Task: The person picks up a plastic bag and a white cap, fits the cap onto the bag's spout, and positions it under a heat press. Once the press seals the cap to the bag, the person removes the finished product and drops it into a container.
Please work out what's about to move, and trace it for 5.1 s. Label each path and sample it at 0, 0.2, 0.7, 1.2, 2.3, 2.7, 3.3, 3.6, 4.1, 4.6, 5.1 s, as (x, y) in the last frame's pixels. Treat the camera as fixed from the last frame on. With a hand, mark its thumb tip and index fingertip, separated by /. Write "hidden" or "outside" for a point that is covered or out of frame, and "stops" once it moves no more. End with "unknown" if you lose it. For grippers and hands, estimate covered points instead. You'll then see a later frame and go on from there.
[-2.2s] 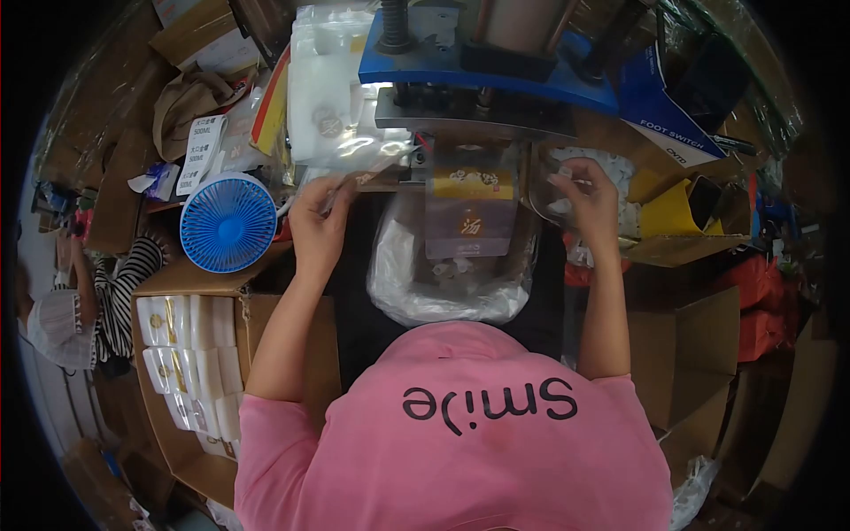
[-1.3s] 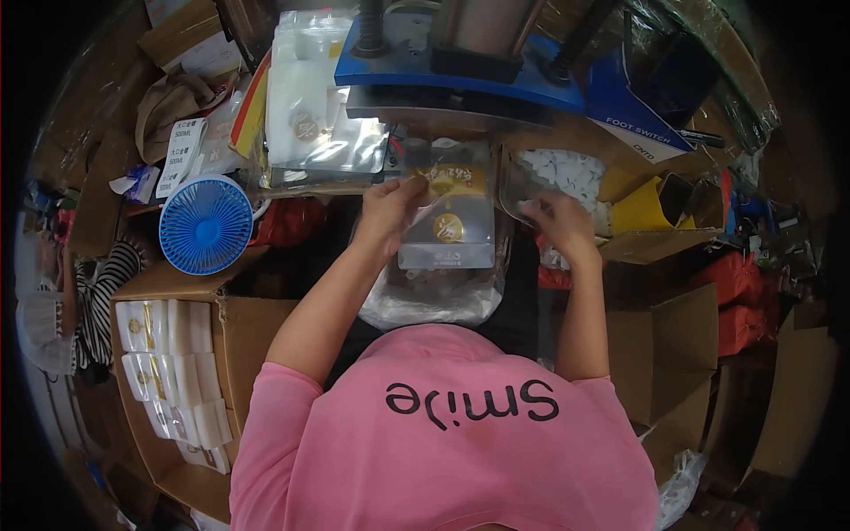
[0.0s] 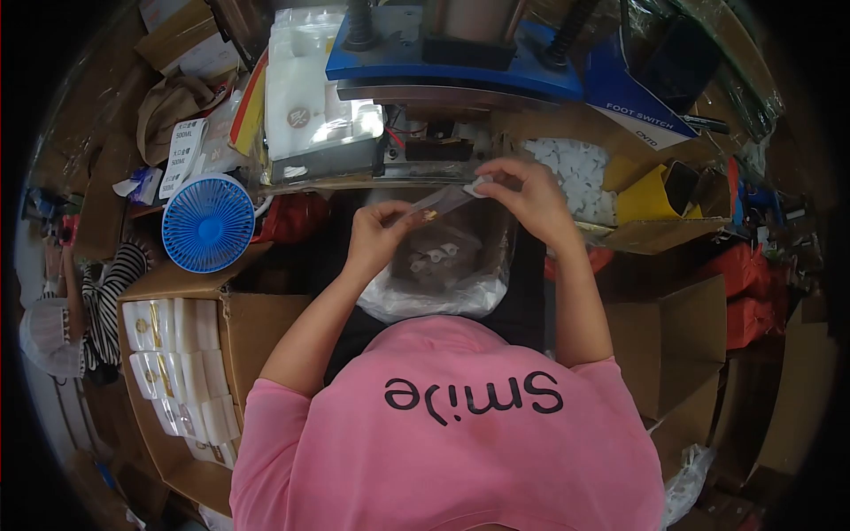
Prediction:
clear pouch with gold label: (433, 212) (431, 223) (447, 203) (444, 168) hidden hidden hidden hidden hidden hidden hidden
clear pouch with gold label: hidden hidden (316, 109) (322, 140) (437, 197) (442, 200) hidden hidden hidden hidden hidden
clear pouch with gold label: hidden hidden hidden hidden (316, 111) (325, 142) (426, 237) (454, 231) (441, 212) (437, 184) (437, 184)
clear pouch with gold label: hidden hidden hidden hidden hidden hidden hidden hidden (329, 126) (329, 126) (380, 198)
white spout cap: (475, 187) (456, 191) hidden hidden hidden hidden hidden hidden hidden hidden hidden
white spout cap: hidden hidden hidden hidden (539, 190) (529, 180) (476, 191) (491, 200) (447, 144) stops
white spout cap: hidden hidden hidden hidden hidden hidden hidden hidden hidden (530, 169) (470, 173)
left hand: (418, 216)/(417, 213) (423, 223)/(425, 219) (424, 167)/(429, 177) (323, 184)/(322, 172) (399, 157)/(398, 159) (318, 188)/(323, 177) (410, 222)/(416, 221) (430, 233)/(427, 234) (431, 189)/(431, 194) (370, 156)/(353, 125) (376, 219)/(378, 215)
right hand: (484, 190)/(483, 176) (460, 192)/(458, 177) (537, 186)/(544, 176) (522, 172)/(529, 160) (542, 190)/(550, 181) (524, 190)/(524, 176) (478, 198)/(474, 175) (489, 207)/(488, 194) (510, 162)/(514, 148) (527, 173)/(526, 158) (472, 186)/(469, 167)

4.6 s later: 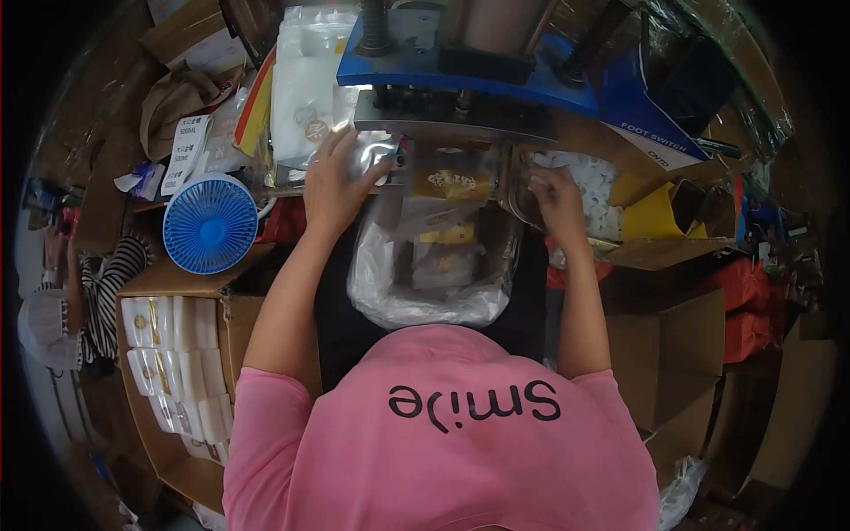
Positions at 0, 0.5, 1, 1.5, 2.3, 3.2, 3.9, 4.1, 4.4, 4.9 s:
clear pouch with gold label: (335, 133) (387, 207) (448, 218) (445, 206) hidden hidden hidden hidden hidden hidden
clear pouch with gold label: hidden hidden (329, 113) (329, 113) (439, 254) (446, 202) hidden hidden hidden hidden
clear pouch with gold label: hidden hidden hidden hidden (332, 117) (341, 137) (435, 257) (445, 227) (449, 212) (448, 204)
clear pouch with gold label: hidden hidden hidden hidden hidden hidden (338, 144) (338, 144) (338, 144) (333, 161)
white spout cap: (538, 182) (479, 187) (453, 147) hidden hidden hidden hidden hidden hidden hidden
white spout cap: hidden hidden hidden (531, 171) (460, 206) hidden hidden hidden hidden hidden
white spout cap: hidden hidden hidden hidden hidden (548, 176) (454, 208) (451, 156) (446, 167) (438, 186)
left hand: (377, 163)/(361, 131) (382, 227)/(384, 223) (439, 195)/(437, 201) (359, 153)/(341, 123) (426, 240)/(428, 239) (353, 194)/(352, 156) (432, 239)/(434, 238) (440, 194)/(440, 198) (438, 166)/(439, 171) (341, 202)/(341, 174)
right hand: (535, 186)/(534, 170) (481, 200)/(478, 180) (528, 166)/(534, 150) (529, 177)/(535, 161) (463, 215)/(462, 188) (539, 178)/(538, 162) (458, 213)/(456, 193) (507, 177)/(514, 157) (549, 185)/(556, 175) (540, 176)/(543, 167)

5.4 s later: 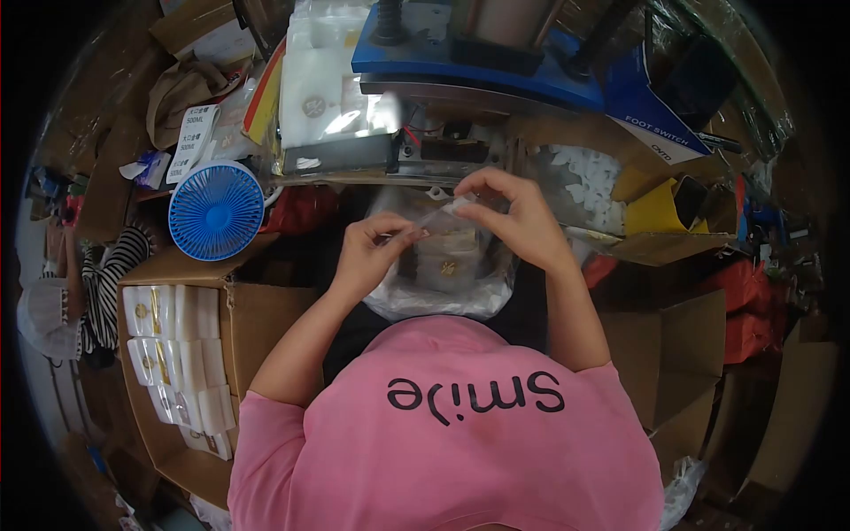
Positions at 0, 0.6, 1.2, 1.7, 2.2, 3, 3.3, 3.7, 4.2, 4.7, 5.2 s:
clear pouch with gold label: (422, 226) (458, 201) (456, 198) hidden hidden hidden hidden hidden hidden hidden hidden
clear pouch with gold label: (335, 101) (335, 101) (344, 156) (439, 238) (455, 200) (447, 243) hidden hidden hidden hidden hidden
clear pouch with gold label: hidden hidden hidden (333, 103) (333, 103) (417, 212) (446, 231) (458, 202) (453, 195) hidden hidden
clear pouch with gold label: hidden hidden hidden hidden hidden (335, 112) (335, 112) (335, 112) (343, 154) (444, 232) (452, 199)
white spout cap: hidden hidden (535, 168) (467, 188) (460, 186) (449, 183) hidden hidden hidden hidden hidden
white spout cap: hidden hidden hidden hidden hidden (473, 201) (462, 165) hidden hidden hidden hidden
white spout cap: hidden hidden hidden hidden hidden hidden hidden (566, 176) (542, 164) (468, 175) hidden
left hand: (414, 238)/(416, 230) (439, 165)/(444, 173) (348, 181)/(349, 174) (427, 224)/(430, 223) (433, 164)/(435, 175) (412, 224)/(412, 217) (439, 208)/(439, 209) (435, 159)/(442, 172) (337, 180)/(341, 172) (432, 213)/(435, 216) (434, 161)/(436, 175)
right hand: (466, 205)/(465, 183) (571, 189)/(577, 181) (536, 173)/(540, 161) (469, 199)/(467, 183) (575, 192)/(585, 185) (482, 200)/(485, 179) (485, 181)/(487, 160) (566, 183)/(572, 168) (543, 167)/(548, 155) (471, 182)/(473, 162) (554, 214)/(560, 198)

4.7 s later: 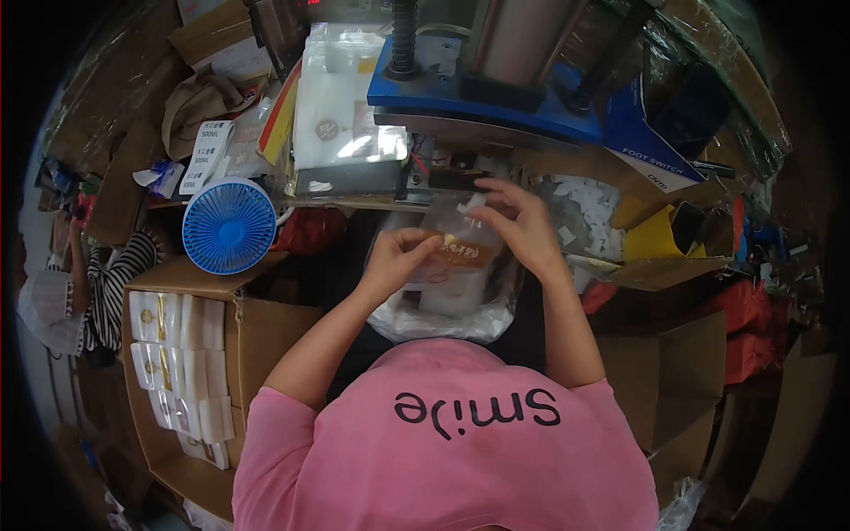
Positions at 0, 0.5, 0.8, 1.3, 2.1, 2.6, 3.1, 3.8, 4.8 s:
clear pouch with gold label: (449, 259) (457, 227) (461, 217) (461, 217) hidden hidden hidden hidden hidden
clear pouch with gold label: (347, 125) (347, 125) (354, 152) (429, 239) (453, 224) (461, 225) hidden hidden hidden
clear pouch with gold label: hidden hidden hidden (346, 127) (346, 127) (395, 196) (454, 238) (462, 217) hidden
clear pouch with gold label: hidden hidden hidden hidden hidden (347, 127) (347, 127) (350, 144) (450, 267)
white spout cap: hidden (555, 235) (562, 212) (470, 221) hidden hidden hidden hidden hidden
white spout cap: hidden hidden hidden hidden (549, 189) (517, 196) (464, 181) hidden hidden
left hand: (438, 241)/(441, 243) (442, 190)/(442, 204) (370, 200)/(362, 167) (419, 255)/(421, 250) (420, 176)/(414, 168) (382, 222)/(385, 213) (445, 221)/(445, 224) (382, 200)/(362, 159) (435, 258)/(434, 256)
right hand: (476, 212)/(478, 192) (555, 242)/(561, 227) (554, 218)/(555, 203) (474, 225)/(478, 207) (550, 197)/(553, 190) (526, 199)/(526, 185) (502, 192)/(505, 172) (553, 218)/(558, 205) (479, 227)/(471, 206)

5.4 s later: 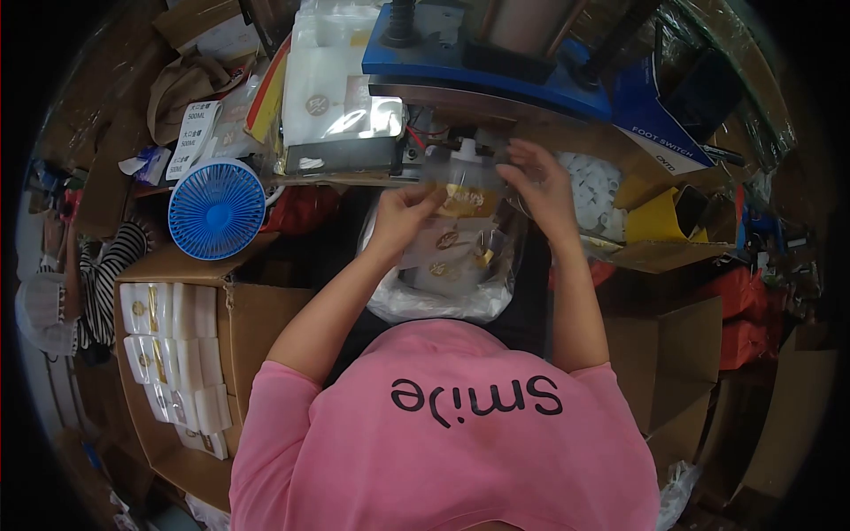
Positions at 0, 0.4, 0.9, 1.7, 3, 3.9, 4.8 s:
clear pouch with gold label: (337, 101) (337, 101) (347, 143) (463, 204) hidden hidden hidden
clear pouch with gold label: hidden hidden hidden (337, 106) (455, 227) (455, 192) hidden
clear pouch with gold label: hidden hidden hidden hidden (346, 118) (379, 166) (462, 206)
white spout cap: hidden (533, 192) (560, 188) (465, 139) hidden hidden hidden
left hand: (446, 194)/(444, 199) (436, 166)/(435, 171) (340, 178)/(343, 171) (450, 170)/(452, 180) (438, 207)/(437, 211) (366, 188)/(367, 186) (447, 166)/(450, 178)
right hand: (503, 171)/(505, 156) (533, 194)/(541, 183) (560, 189)/(560, 181) (538, 191)/(545, 179) (485, 198)/(484, 172) (521, 171)/(527, 152) (559, 213)/(565, 206)

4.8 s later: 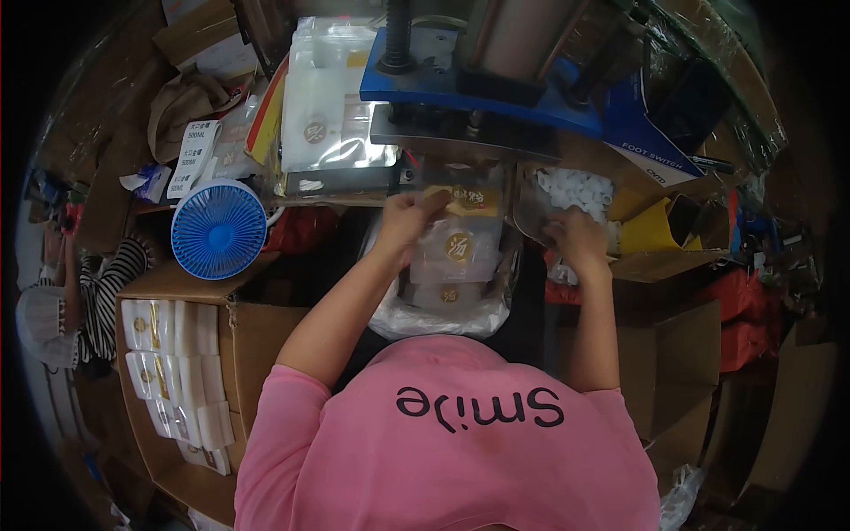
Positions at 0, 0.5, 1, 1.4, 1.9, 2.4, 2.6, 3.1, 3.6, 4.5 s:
clear pouch with gold label: (336, 127) (347, 163) (447, 268) (464, 226) (451, 268) (451, 268) (451, 268) hidden hidden hidden
clear pouch with gold label: hidden hidden (345, 141) (345, 141) (344, 159) (430, 220) (410, 228) (451, 253) (450, 219) hidden
clear pouch with gold label: hidden hidden hidden hidden hidden (338, 122) (338, 122) (338, 122) (338, 122) (438, 270)
white spout cap: hidden (542, 200) (466, 221) hidden hidden hidden hidden hidden hidden hidden
white spout cap: hidden hidden hidden hidden hidden (572, 199) (530, 201) (467, 190) hidden hidden
white spout cap: hidden hidden hidden hidden hidden hidden hidden hidden (533, 181) (467, 222)
left hand: (443, 187)/(447, 198) (338, 200)/(336, 191) (432, 258)/(433, 258) (447, 192)/(448, 205) (350, 201)/(345, 184) (413, 229)/(416, 228) (424, 238)/(419, 229) (444, 233)/(441, 238) (428, 182)/(425, 185) (427, 252)/(429, 250)
right hand: (554, 229)/(559, 222) (542, 200)/(541, 185) (464, 240)/(451, 211) (556, 203)/(561, 186) (537, 201)/(545, 191) (560, 195)/(558, 194) (537, 207)/(535, 193) (489, 216)/(484, 203) (533, 189)/(538, 176) (475, 232)/(468, 214)

